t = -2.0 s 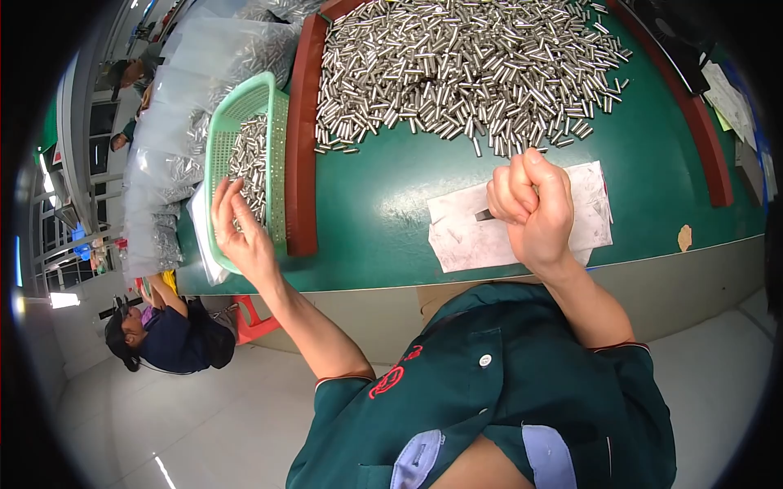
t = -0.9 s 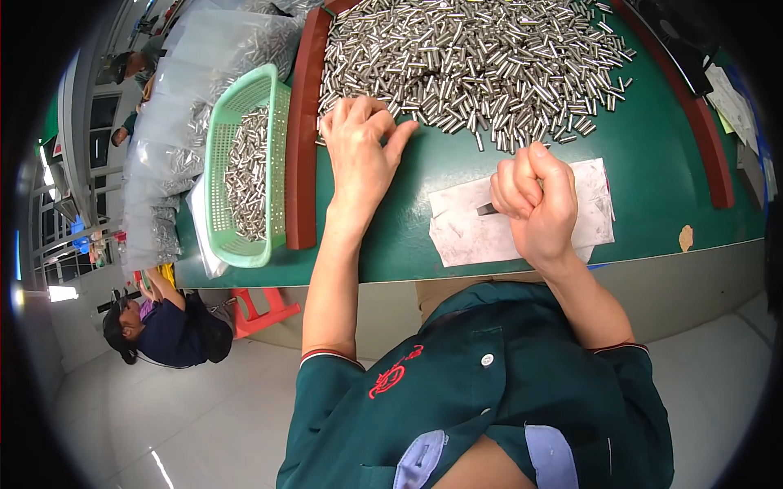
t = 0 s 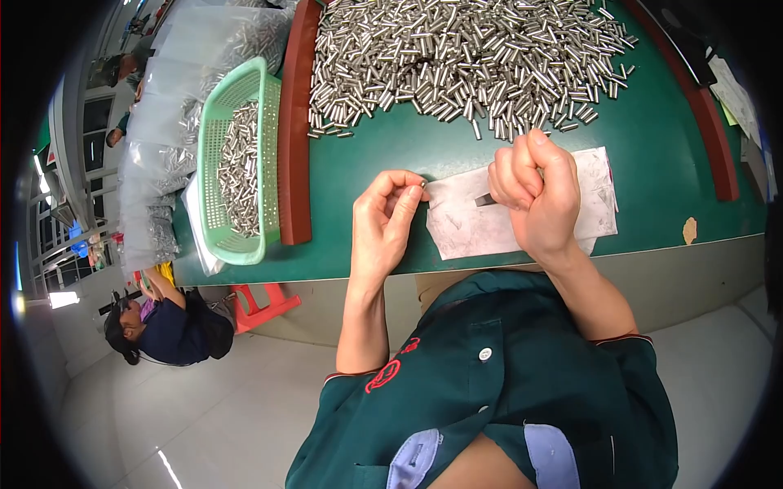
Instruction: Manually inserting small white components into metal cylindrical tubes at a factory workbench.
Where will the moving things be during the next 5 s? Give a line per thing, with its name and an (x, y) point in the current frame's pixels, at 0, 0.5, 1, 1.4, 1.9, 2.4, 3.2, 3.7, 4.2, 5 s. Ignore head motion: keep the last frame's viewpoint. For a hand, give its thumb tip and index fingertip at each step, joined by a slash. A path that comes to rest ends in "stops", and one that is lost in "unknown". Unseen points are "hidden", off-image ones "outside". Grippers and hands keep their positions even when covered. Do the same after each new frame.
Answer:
small metal tube: (423, 185) (467, 208) (469, 209) (468, 209) (468, 208) (417, 174) hidden hidden hidden hidden
small metal tube: hidden hidden hidden hidden hidden hidden (427, 142) (439, 176) hidden hidden
left hand: (414, 188)/(416, 185) (461, 214)/(456, 211) (461, 213)/(453, 212) (462, 215)/(454, 216) (462, 215)/(458, 211) (398, 163)/(423, 162) (419, 148)/(414, 144) (432, 182)/(427, 180) (393, 137)/(402, 151) (398, 132)/(391, 131)
right hand: (529, 134)/(537, 189) (546, 130)/(546, 187) (537, 133)/(544, 186) (536, 132)/(539, 190) (505, 146)/(511, 198) (517, 139)/(523, 198) (521, 143)/(526, 201) unknown

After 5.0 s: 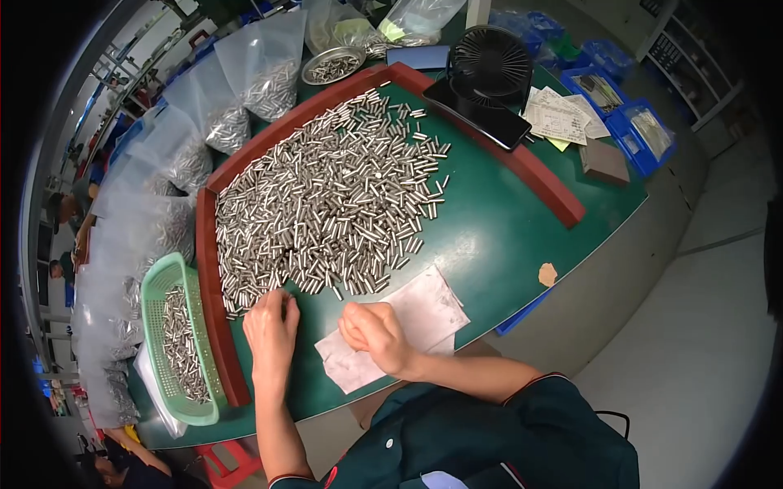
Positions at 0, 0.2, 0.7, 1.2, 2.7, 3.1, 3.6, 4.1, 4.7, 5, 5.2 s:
small bunch of metal tubes: hidden (329, 334) (329, 341) (329, 349) (353, 350) stops
left hand: (288, 303)/(283, 303) (326, 342)/(320, 336) unknown
right hand: (346, 307)/(365, 336) (355, 293)/(371, 327) unknown

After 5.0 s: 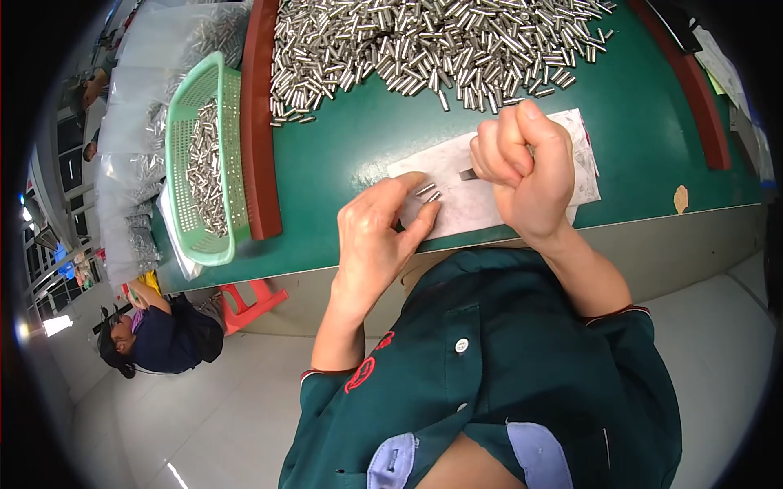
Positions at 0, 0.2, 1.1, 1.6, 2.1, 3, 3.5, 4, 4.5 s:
small bunch of metal tubes: (428, 193) (434, 190) (380, 173) (418, 157) hidden hidden hidden hidden hidden
small metal tube: hidden hidden hidden hidden hidden (406, 151) (412, 154) (391, 162) hidden
left hand: (426, 205)/(417, 188) (424, 202)/(425, 191) (370, 162)/(375, 176) (400, 149)/(430, 149) (428, 115)/(427, 104) (394, 148)/(412, 145) (405, 157)/(415, 149) (362, 131)/(398, 149) (432, 112)/(422, 110)

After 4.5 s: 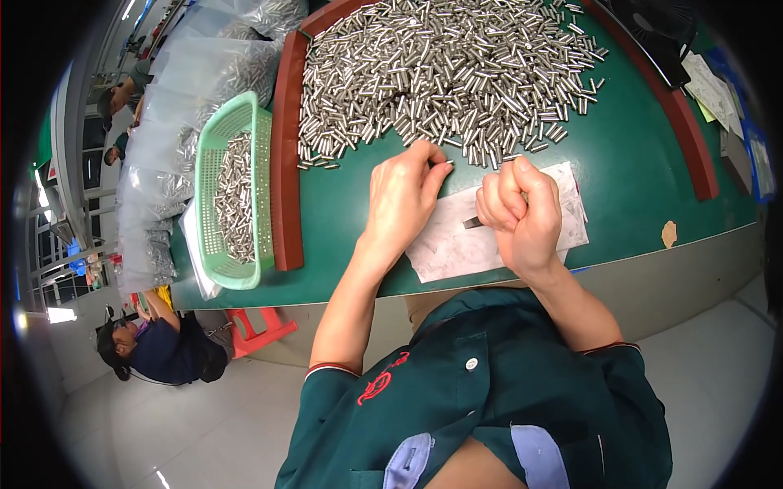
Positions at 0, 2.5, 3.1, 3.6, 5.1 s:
small metal tube: (448, 163) (426, 209) (450, 226) stops
left hand: (442, 166)/(433, 164) (416, 207)/(429, 205) (447, 235)/(436, 227) (445, 235)/(440, 234) (445, 234)/(442, 232)
right hand: (515, 161)/(522, 213) (519, 159)/(523, 212) (532, 158)/(531, 211) (521, 157)/(523, 211) (527, 171)/(528, 220)

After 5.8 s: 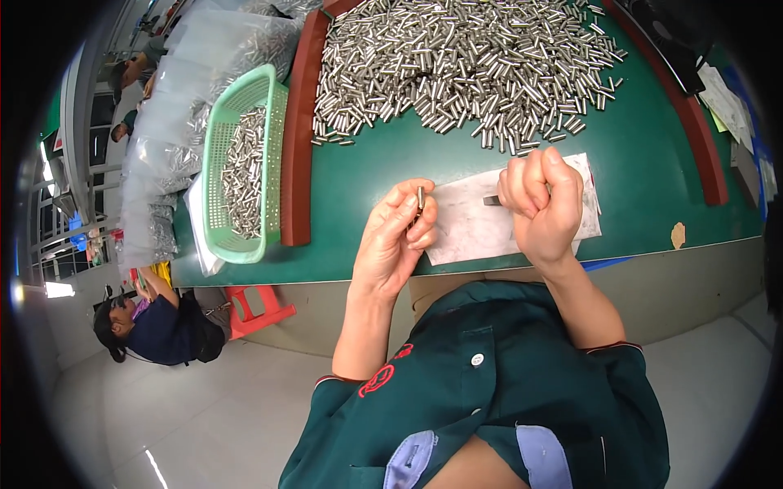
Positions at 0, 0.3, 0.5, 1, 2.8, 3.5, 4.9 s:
small metal tube: hidden hidden (447, 129) (432, 163) (471, 211) (468, 209) hidden
left hand: (408, 196)/(427, 188) (406, 150)/(420, 183) (451, 139)/(440, 133) (419, 165)/(426, 162) (464, 217)/(455, 217) (458, 213)/(450, 216) (335, 156)/(327, 153)
right hand: (543, 153)/(542, 203) (542, 153)/(543, 203) (541, 154)/(542, 204) (542, 155)/(543, 205) (546, 141)/(544, 195) (528, 150)/(525, 204) (541, 149)/(540, 199)

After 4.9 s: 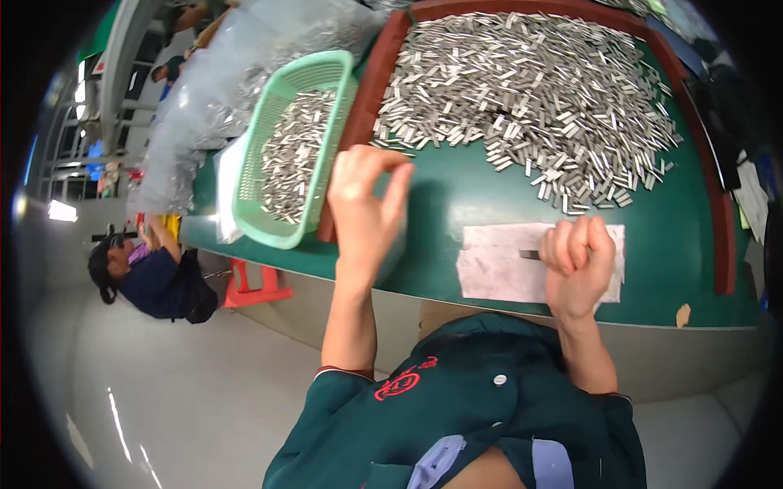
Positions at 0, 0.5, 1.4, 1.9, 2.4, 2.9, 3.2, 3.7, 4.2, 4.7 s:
small bunch of metal tubes: hidden (501, 169) (487, 232) (484, 236) (507, 249) (509, 250) (509, 251) (509, 251) (508, 250) (511, 242)
left hand: (397, 169)/(391, 164) (493, 179)/(492, 170) (484, 236)/(483, 228) (481, 240)/(483, 234) (499, 259)/(502, 245) (497, 257)/(498, 249) (497, 257)/(498, 249) (497, 258)/(499, 250) (497, 257)/(499, 248) (497, 246)/(504, 238)

